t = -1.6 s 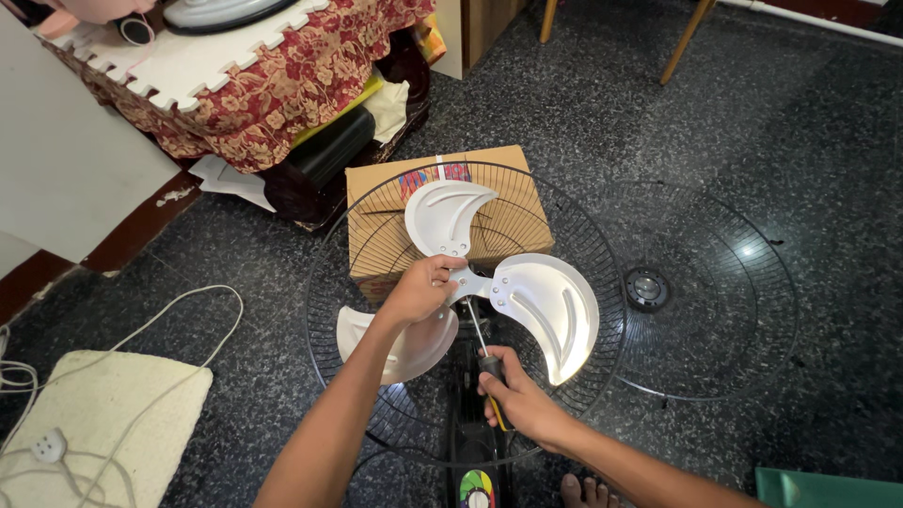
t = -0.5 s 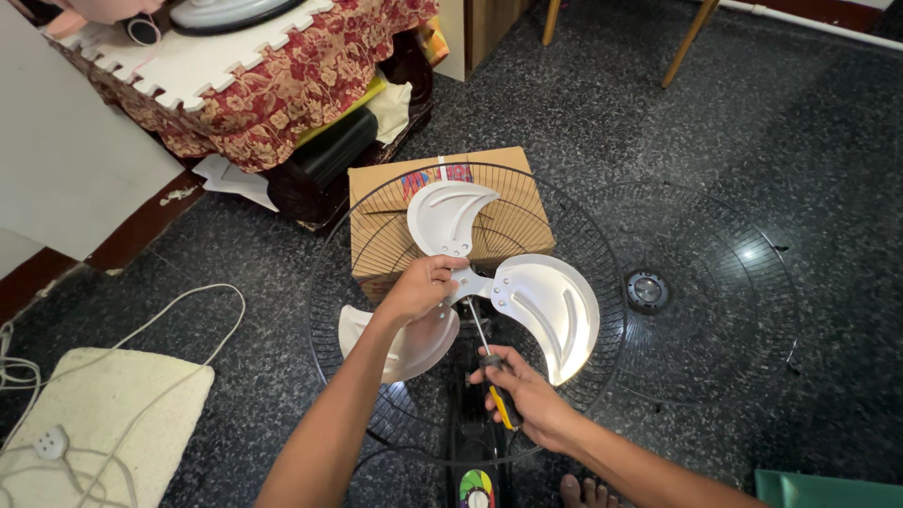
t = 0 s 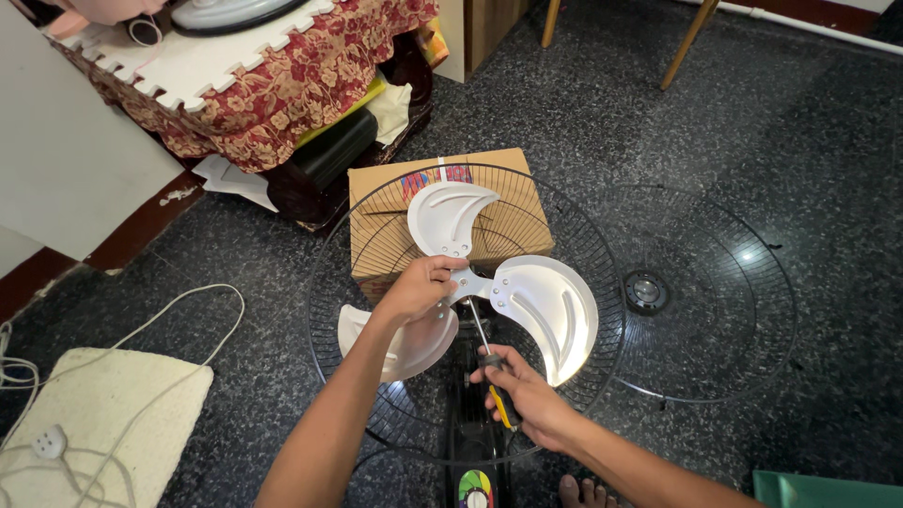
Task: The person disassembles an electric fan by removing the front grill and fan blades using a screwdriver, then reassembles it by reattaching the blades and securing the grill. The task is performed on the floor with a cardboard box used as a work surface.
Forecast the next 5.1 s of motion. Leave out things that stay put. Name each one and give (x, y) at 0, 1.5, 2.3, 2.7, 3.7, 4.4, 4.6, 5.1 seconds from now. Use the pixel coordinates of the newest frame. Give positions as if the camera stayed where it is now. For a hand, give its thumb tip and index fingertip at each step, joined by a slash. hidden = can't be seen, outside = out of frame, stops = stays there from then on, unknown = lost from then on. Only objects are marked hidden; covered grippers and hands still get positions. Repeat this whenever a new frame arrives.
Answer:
right hand: (490, 368)/(480, 356) (495, 357)/(497, 371) (506, 355)/(485, 373) (498, 356)/(490, 371) (499, 357)/(492, 372) (498, 357)/(488, 372) stops

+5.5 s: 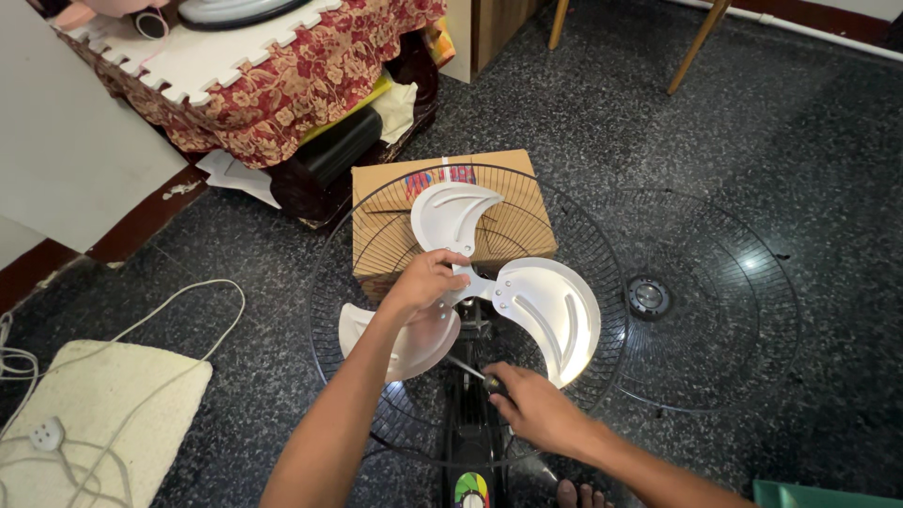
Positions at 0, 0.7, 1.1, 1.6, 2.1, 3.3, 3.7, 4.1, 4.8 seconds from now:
yellow and black screwdriver: (490, 381) (480, 397) (496, 390) stops
black wire front grill with round badge: (648, 296) (648, 296) (648, 296) (648, 296) (648, 296) (648, 296) (653, 287) (669, 278) (750, 104)
left hand: (467, 280)/(467, 264) (457, 271)/(449, 263) (473, 282)/(476, 263) (472, 310)/(482, 273) (449, 304)/(479, 301) (486, 305)/(478, 273) (484, 305)/(481, 273) (482, 301)/(485, 273) (518, 312)/(502, 263)
right hand: (493, 399)/(488, 370) (494, 413)/(482, 391) (531, 359)/(527, 343) (527, 370)/(523, 359) (533, 372)/(527, 365) (668, 333)/(644, 344) (588, 374)/(591, 366) (618, 346)/(619, 334) outside/(893, 199)

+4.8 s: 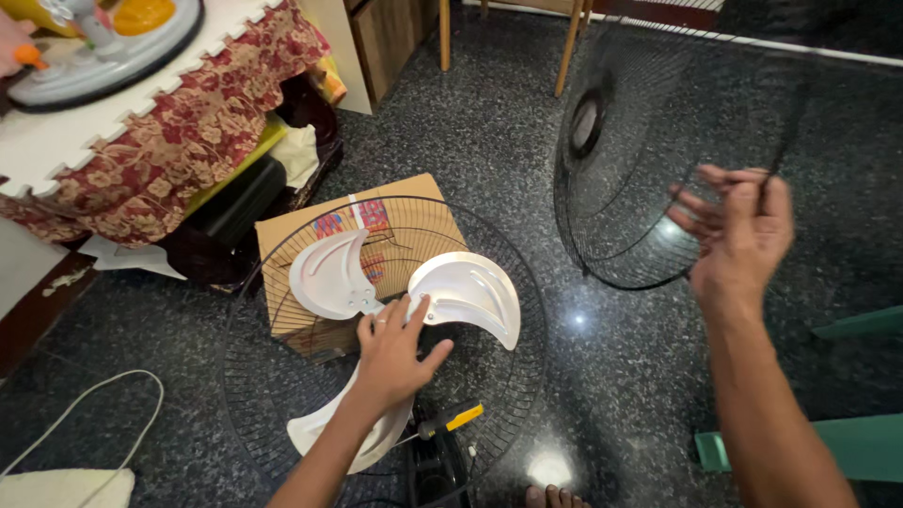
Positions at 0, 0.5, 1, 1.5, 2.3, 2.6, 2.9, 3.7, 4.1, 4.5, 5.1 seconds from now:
black wire front grill with round badge: (588, 124) (567, 43) (414, 224) (343, 298) (331, 303) (329, 311) (331, 310) (334, 315) (329, 321) (335, 322) (365, 304)
left hand: (446, 345)/(422, 298) (416, 262)/(421, 246) (223, 295)/(268, 286) (179, 359)/(215, 347) (248, 336)/(213, 346) (249, 344)/(204, 349) (250, 343)/(209, 345) (252, 347)/(205, 352) (258, 349)/(206, 357) (262, 351)/(210, 359) (268, 347)/(205, 353)
right hand: (745, 181)/(730, 184) (803, 203)/(794, 208) (618, 281)/(580, 269) (538, 301)/(547, 283) (536, 317)/(541, 304) (537, 325)/(543, 312) (537, 326)/(544, 313) (532, 327)/(552, 333) (528, 340)/(554, 339) (533, 337)/(550, 334) (535, 299)/(541, 282)

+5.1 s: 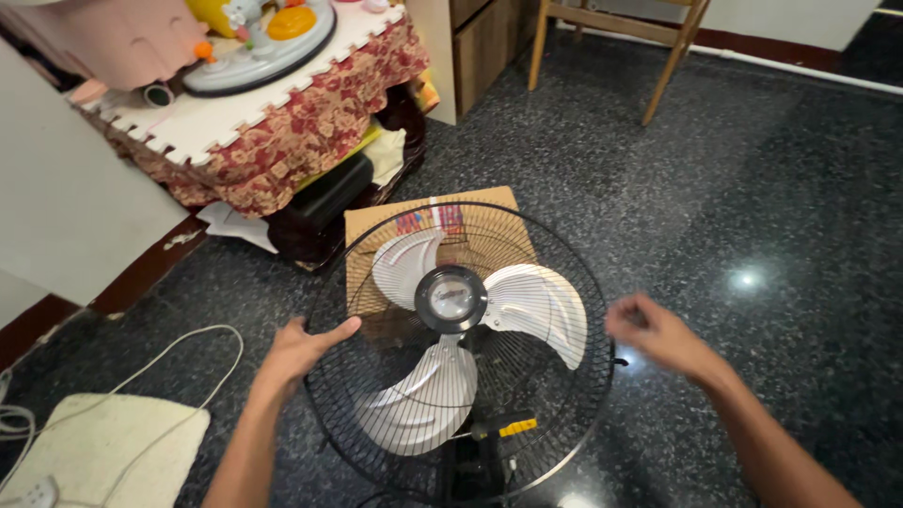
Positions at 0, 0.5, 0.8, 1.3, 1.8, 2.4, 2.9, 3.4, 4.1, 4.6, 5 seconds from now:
black wire front grill with round badge: (451, 299) (451, 301) (451, 304) (447, 306) (452, 305) (454, 301) (452, 305) (452, 305) (467, 324) (460, 312) (459, 311)
left hand: (354, 325)/(298, 322) (614, 453)/(611, 348) (595, 457)/(613, 365) (590, 457)/(610, 371) (593, 452)/(614, 369) (587, 461)/(596, 356) (585, 456)/(596, 362) (593, 465)/(599, 366) (480, 506)/(471, 503) outside/(477, 499) (527, 496)/(484, 499)
right hand: (609, 325)/(615, 309) (564, 226)/(557, 221) (563, 234)/(558, 226) (559, 238)/(545, 228) (566, 244)/(549, 231) (630, 368)/(602, 357) (620, 349)/(603, 359) (617, 352)/(601, 361) (521, 464)/(509, 403) (501, 446)/(485, 389) (498, 446)/(484, 388)

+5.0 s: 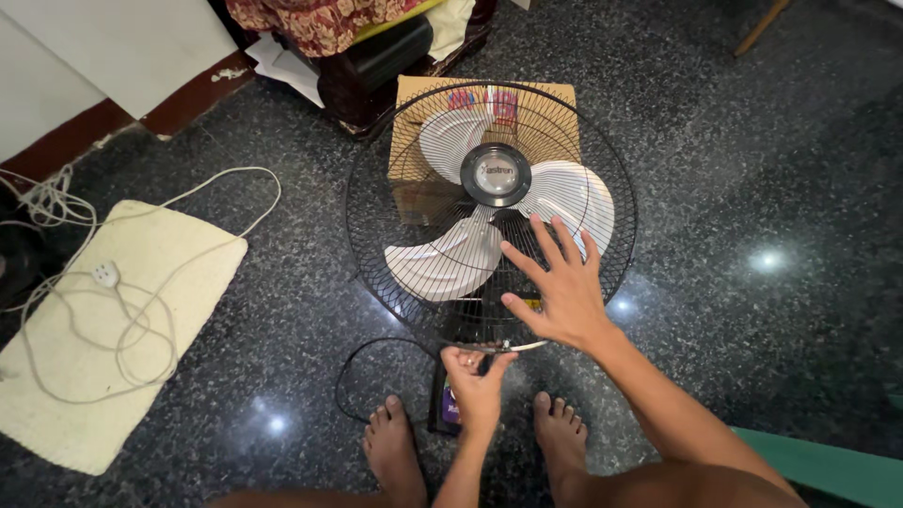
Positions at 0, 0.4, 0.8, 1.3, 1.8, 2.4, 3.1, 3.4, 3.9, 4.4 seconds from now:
black wire front grill with round badge: (495, 174) (494, 170) (483, 165) (479, 168) (482, 168) (468, 164) (493, 154) (492, 154) (490, 159) (494, 167)
left hand: (513, 354)/(474, 348) (477, 347)/(466, 350) (336, 282)/(358, 262) (343, 275)/(371, 246) (346, 281)/(390, 253) (324, 220)/(323, 210) (348, 144)/(351, 124) (348, 143)/(357, 135) (375, 132)/(350, 135) (497, 161)/(463, 105)
right hand: (505, 298)/(505, 246) (503, 295)/(506, 241) (441, 303)/(433, 241) (391, 306)/(388, 226) (390, 308)/(381, 235) (412, 263)/(403, 206) (421, 224)/(414, 150) (416, 224)/(411, 150) (420, 223)/(413, 152) (475, 66)/(477, 60)

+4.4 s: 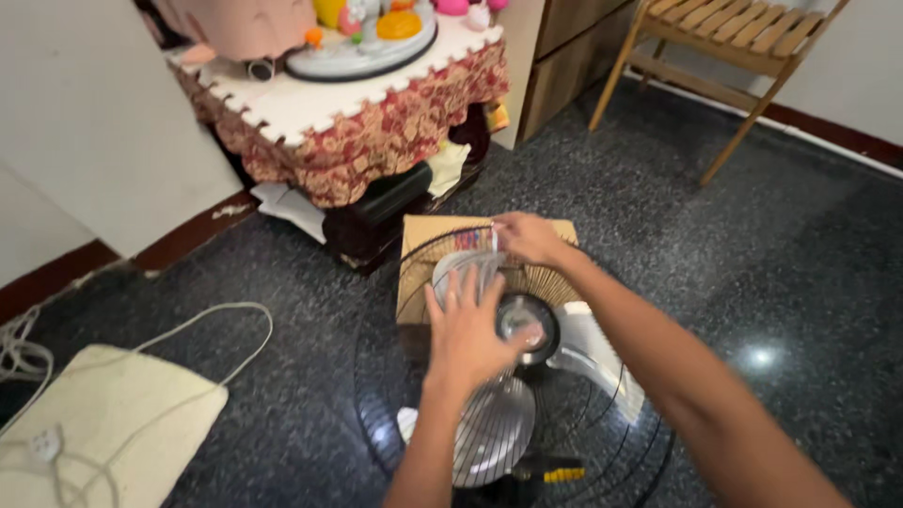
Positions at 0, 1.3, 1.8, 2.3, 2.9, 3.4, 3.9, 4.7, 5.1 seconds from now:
black wire front grill with round badge: (523, 327) (505, 325) (506, 328) (501, 331) (507, 324) (511, 325) (509, 327) (534, 339) (522, 330)
left hand: (536, 332)/(496, 276) (579, 331)/(547, 284) (656, 385)/(642, 319) (656, 390)/(638, 323) (646, 383)/(633, 332) (643, 388)/(628, 336) (641, 390)/(625, 336) outside outside
right hand: (495, 230)/(493, 222) (608, 276)/(593, 269) (611, 274)/(593, 271) (611, 278)/(607, 276) (662, 386)/(645, 368) (656, 428)/(651, 411) (661, 431)/(668, 435) (587, 469)/(593, 415) (550, 487)/(560, 406)

